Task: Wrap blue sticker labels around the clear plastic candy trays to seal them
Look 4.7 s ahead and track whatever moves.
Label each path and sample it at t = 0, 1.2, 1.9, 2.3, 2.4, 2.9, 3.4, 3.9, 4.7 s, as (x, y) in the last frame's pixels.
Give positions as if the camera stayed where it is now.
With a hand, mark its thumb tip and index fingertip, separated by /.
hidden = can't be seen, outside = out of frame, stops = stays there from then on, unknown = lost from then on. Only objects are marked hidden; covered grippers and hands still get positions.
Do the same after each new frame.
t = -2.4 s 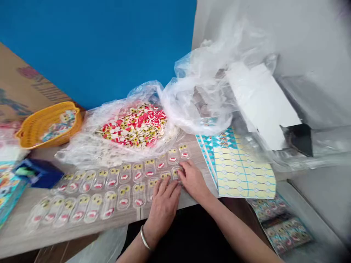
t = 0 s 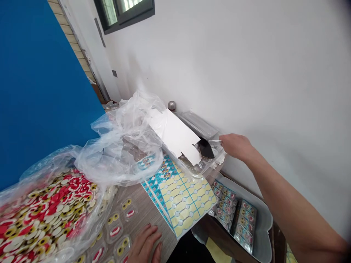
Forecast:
clear plastic candy tray: (215, 141) (85, 248) (102, 252) (115, 242) (114, 243) (114, 242) (115, 240) (119, 237) (112, 262)
clear plastic tray lid: (215, 141) (85, 248) (102, 252) (115, 242) (114, 243) (114, 242) (115, 240) (119, 237) (112, 262)
left hand: (159, 243)/(161, 232) (81, 260)/(89, 229) (96, 256)/(110, 233) (114, 253)/(120, 227) (113, 252)/(121, 227) (118, 251)/(122, 226) (119, 252)/(120, 226) (118, 250)/(124, 228) (113, 256)/(120, 246)
right hand: (222, 145)/(220, 147) (82, 259)/outside (115, 235)/(115, 236) (112, 246)/(114, 247) (112, 246)/(115, 248) (113, 245)/(117, 246) (114, 247)/(118, 246) (122, 244)/(123, 245) (118, 260)/outside

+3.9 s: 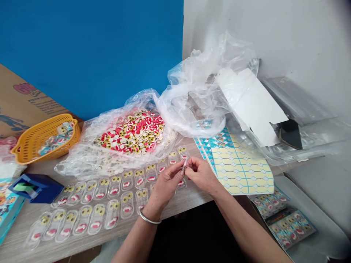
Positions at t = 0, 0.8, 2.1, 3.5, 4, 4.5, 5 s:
clear plastic candy tray: (185, 165) (179, 176) (178, 175) (181, 170) (179, 169) (175, 165) (183, 149)
clear plastic tray lid: (185, 165) (179, 176) (178, 175) (182, 170) (180, 168) (178, 165) (192, 153)
left hand: (185, 172)/(188, 162) (180, 173)/(183, 171) (175, 177)/(179, 169) (182, 172)/(178, 167) (181, 171)/(178, 170) (180, 163)/(178, 164) (185, 152)/(183, 143)
right hand: (186, 170)/(187, 171) (183, 177)/(184, 181) (178, 176)/(177, 175) (187, 163)/(181, 159) (186, 162)/(179, 158) (183, 162)/(180, 154) (196, 144)/(187, 146)

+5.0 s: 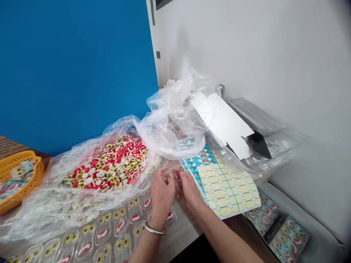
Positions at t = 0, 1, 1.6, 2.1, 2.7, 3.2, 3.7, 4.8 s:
clear plastic candy tray: (168, 176) (186, 174) hidden hidden hidden hidden hidden hidden
clear plastic tray lid: (177, 179) (202, 160) hidden hidden hidden hidden hidden hidden
clear plastic candy tray: hidden hidden hidden hidden (195, 187) (181, 211) (169, 205) (123, 206)
clear plastic tray lid: hidden hidden hidden hidden (195, 187) (183, 211) (182, 200) (186, 193)
left hand: (170, 179)/(167, 170) (192, 173)/(185, 166) (198, 177)/(192, 169) (206, 182)/(199, 176) (196, 189)/(191, 172) (182, 213)/(178, 187) (161, 200)/(166, 187) (118, 197)/(123, 190)
right hand: (180, 168)/(173, 171) (206, 159)/(202, 157) (281, 151)/(270, 155) (277, 148)/(274, 147) (204, 205)/(198, 202) (183, 213)/(185, 214) (191, 200)/(194, 203) (191, 201)/(182, 184)

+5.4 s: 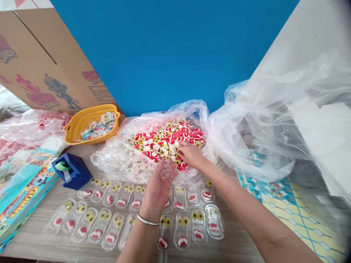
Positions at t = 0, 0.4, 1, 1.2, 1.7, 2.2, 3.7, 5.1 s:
clear plastic candy tray: (167, 172) (167, 168) (169, 166) (169, 169) (170, 170) (170, 170) (229, 220) (257, 229)
clear plastic tray lid: hidden hidden hidden hidden hidden hidden (246, 215) (257, 229)
yellow eye-shaped candy: hidden (179, 144) (169, 160) (167, 160) (168, 162) (170, 162) (227, 209) (255, 215)
red and white teeth-shaped candy: hidden hidden hidden hidden hidden (179, 135) (229, 227) (259, 237)
left hand: (165, 164)/(165, 160) (165, 161)/(166, 158) (165, 157)/(170, 154) (170, 162)/(171, 158) (169, 163)/(171, 161) (166, 161)/(169, 158) (235, 213)/(234, 208) (270, 231)/(265, 216)
right hand: (181, 154)/(179, 156) (181, 146)/(179, 146) (173, 160)/(168, 163) (172, 161)/(166, 162) (172, 163)/(171, 166) (181, 140)/(178, 139) (247, 223)/(252, 219) (268, 237)/(264, 231)

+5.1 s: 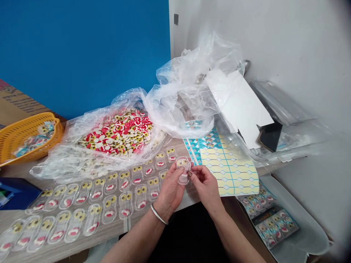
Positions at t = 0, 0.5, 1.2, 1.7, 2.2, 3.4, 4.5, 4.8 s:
clear plastic candy tray: hidden hidden hidden (187, 160) (179, 174) (129, 165) (131, 164) (132, 163)
clear plastic candy tray: (183, 170) (181, 173) (177, 174) stops
clear plastic tray lid: (183, 170) (181, 173) (177, 174) stops
yellow eye-shaped candy: (183, 163) (180, 167) (177, 169) stops
red and white teeth-shaped candy: (184, 175) (183, 177) (179, 179) stops
yellow eye-shaped candy: hidden hidden hidden hidden hidden (145, 137) (129, 155) (123, 156)
left hand: (186, 167)/(186, 160) (185, 170)/(185, 164) (173, 188)/(173, 179) (178, 187)/(181, 178) (183, 176)/(185, 165) (112, 154)/(123, 151) unknown
right hand: (189, 172)/(190, 171) (185, 174)/(186, 168) (181, 177)/(181, 172) (188, 168)/(193, 166) (194, 164)/(193, 156) (147, 135)/(144, 136) (132, 155)/(131, 157) (139, 143)/(137, 143)

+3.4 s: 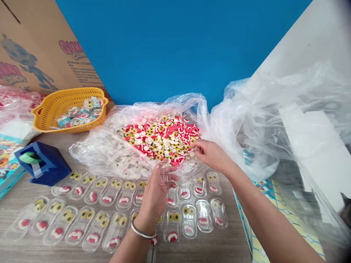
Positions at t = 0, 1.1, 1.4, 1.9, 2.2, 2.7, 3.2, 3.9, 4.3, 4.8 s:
clear plastic candy tray: (165, 176) (167, 176) (168, 176) (169, 175) (170, 175) (175, 177) (212, 209) (239, 218) (272, 227) (267, 232)
clear plastic tray lid: hidden hidden hidden hidden hidden hidden hidden (276, 187) (326, 253) outside
yellow eye-shaped candy: (192, 152) (177, 172) (169, 168) (169, 169) (170, 169) (175, 170) (226, 207) (256, 217) (293, 228) (284, 231)
red and white teeth-shaped candy: hidden hidden hidden (181, 156) (177, 161) (178, 178) (213, 216) (242, 228) (275, 235) (266, 237)
right hand: (197, 151)/(191, 150) (180, 172)/(177, 173) (186, 158)/(182, 156) (184, 158)/(181, 158) (182, 160)/(180, 159) (180, 179)/(180, 179) (214, 219)/(210, 219) (268, 190)/(262, 186) (309, 241)/(299, 237) (275, 247)/(265, 251)

